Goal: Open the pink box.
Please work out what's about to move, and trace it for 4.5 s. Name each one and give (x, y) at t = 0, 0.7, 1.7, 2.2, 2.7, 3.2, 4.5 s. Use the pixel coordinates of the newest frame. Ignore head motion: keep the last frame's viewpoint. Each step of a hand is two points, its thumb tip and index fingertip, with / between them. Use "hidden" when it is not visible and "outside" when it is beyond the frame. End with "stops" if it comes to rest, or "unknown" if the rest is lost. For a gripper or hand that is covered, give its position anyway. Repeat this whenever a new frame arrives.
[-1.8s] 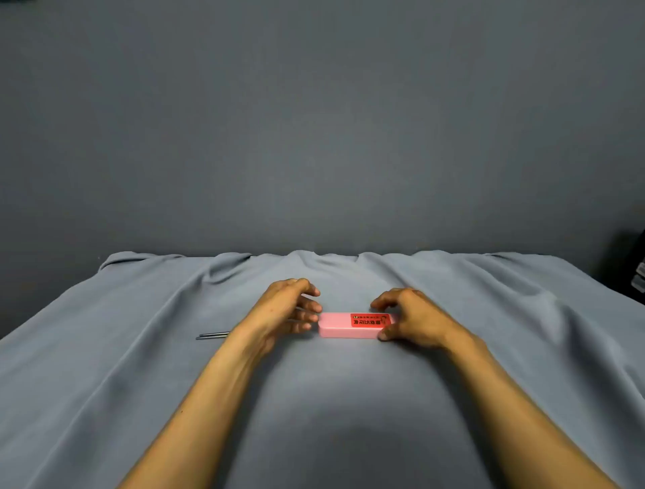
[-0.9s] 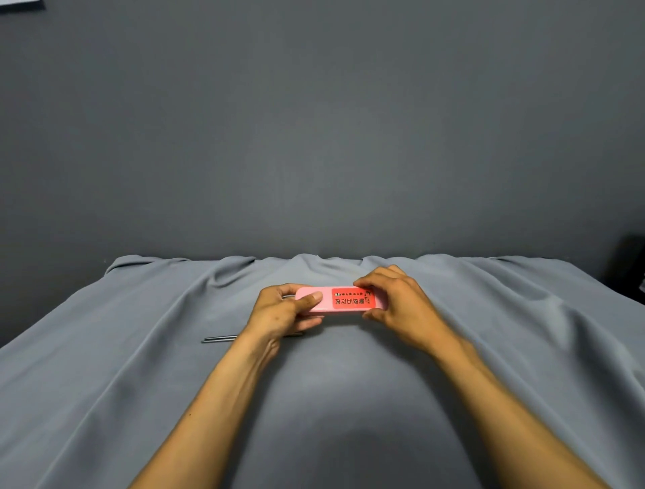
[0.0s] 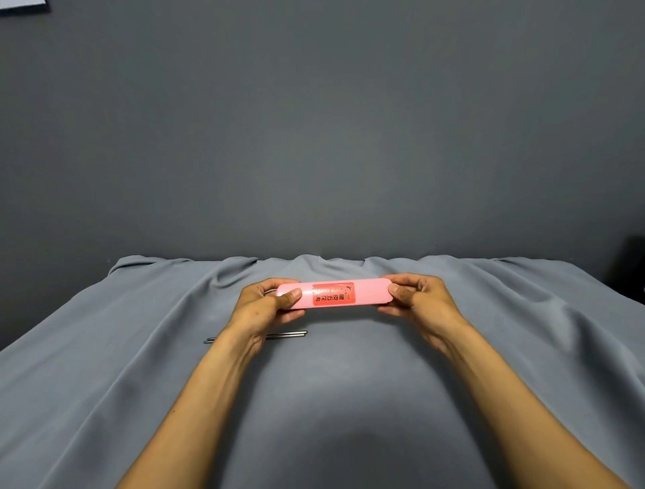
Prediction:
pink box cover with red label: (335, 293) (333, 294) (324, 292) (313, 291) (301, 290) (290, 290) (268, 286)
pale pink box tray: hidden hidden (391, 287) (386, 287) (378, 287) (370, 288) (378, 288)
left hand: (300, 296)/(300, 288) (298, 296)/(298, 289) (288, 294)/(289, 285) (277, 291)/(279, 283) (264, 290)/(267, 281) (251, 287)/(257, 280) (224, 286)/(236, 281)
right hand: (391, 291)/(381, 285) (388, 290)/(382, 285) (398, 282)/(391, 279) (402, 280)/(395, 276) (409, 279)/(401, 277) (414, 279)/(406, 276) (427, 278)/(422, 276)

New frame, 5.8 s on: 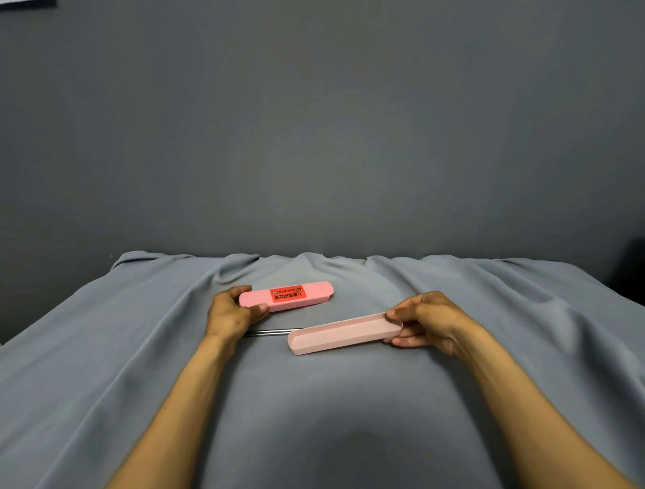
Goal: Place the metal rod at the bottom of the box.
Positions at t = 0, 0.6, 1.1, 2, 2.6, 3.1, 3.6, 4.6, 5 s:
pink box cover with red label: (286, 296) (286, 299) (286, 304) (303, 303) stops
pair of metal rods: (258, 333) (258, 333) (258, 333) (279, 332) (277, 332) (281, 299) (339, 313) (337, 297) (342, 307)
left hand: (266, 311)/(250, 293) (254, 311)/(248, 294) (255, 314)/(252, 292) (268, 333)/(274, 331) (269, 334)/(275, 333) (273, 304)/(279, 305) (324, 312)/(332, 316) (291, 303)/(298, 301) (294, 312)/(302, 308)
right hand: (386, 321)/(389, 322) (386, 354)/(386, 338) (392, 352)/(389, 343) (385, 351)/(384, 335) (384, 350)/(385, 335) (378, 304)/(385, 304) (356, 305)/(353, 303) (386, 296)/(383, 289) (391, 307)/(385, 303)

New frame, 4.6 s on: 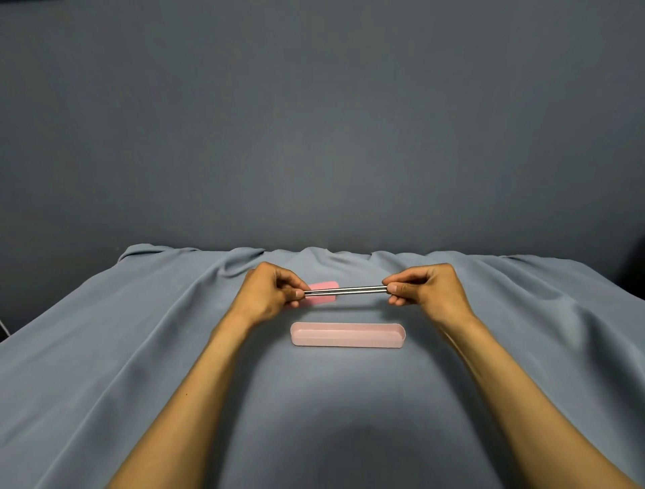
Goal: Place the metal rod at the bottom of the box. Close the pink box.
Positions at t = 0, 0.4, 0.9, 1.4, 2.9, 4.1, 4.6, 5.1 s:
pink box cover with red label: (314, 293) (314, 293) (314, 293) (314, 293) (314, 293) (289, 300) (278, 293) (279, 295)
pale pink box tray: (348, 335) (348, 335) (348, 335) (348, 335) (348, 335) (350, 331) (366, 316) (381, 304)
pair of metal rods: (343, 290) (347, 300) (347, 326) (347, 334) (348, 333) (348, 330) hidden hidden
left hand: (296, 295)/(303, 294) (299, 305)/(307, 300) (295, 329)/(307, 328) (296, 334)/(308, 332) (289, 310)/(293, 311) (257, 314)/(264, 292) (246, 310)/(256, 285) (245, 309)/(257, 285)
right hand: (391, 290)/(389, 283) (396, 301)/(390, 297) (406, 327)/(392, 332) (400, 328)/(386, 332) (378, 300)/(386, 312) (376, 341)/(370, 321) (396, 324)/(388, 306) (410, 311)/(403, 295)

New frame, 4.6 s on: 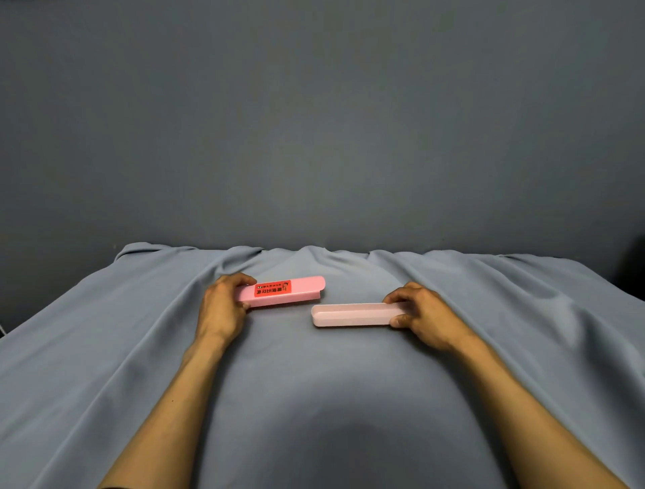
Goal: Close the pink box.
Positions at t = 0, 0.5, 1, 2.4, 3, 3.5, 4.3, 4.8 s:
pink box cover with red label: (276, 291) (277, 294) (283, 297) (298, 298) (297, 296) (314, 298) (333, 300) (336, 304)
pale pink box tray: (364, 315) (379, 303) (378, 301) (370, 297) (365, 295) (376, 296) hidden hidden
left hand: (244, 309)/(254, 283) (242, 307)/(255, 283) (248, 309)/(260, 285) (264, 310)/(274, 284) (264, 308)/(273, 282) (280, 309)/(290, 282) (296, 310)/(306, 283) (298, 313)/(312, 285)
right hand: (393, 322)/(386, 305) (407, 310)/(401, 294) (409, 308)/(402, 293) (408, 292)/(408, 284) (416, 298)/(402, 293) (406, 294)/(394, 285) (392, 299)/(390, 301) (390, 303)/(378, 300)

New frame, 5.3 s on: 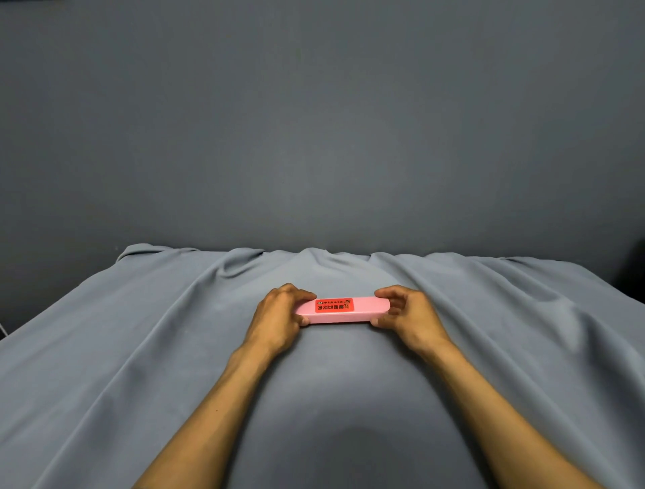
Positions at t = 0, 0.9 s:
left hand: (304, 318)/(315, 292) (308, 333)/(316, 305)
right hand: (374, 328)/(378, 300) (380, 338)/(380, 314)

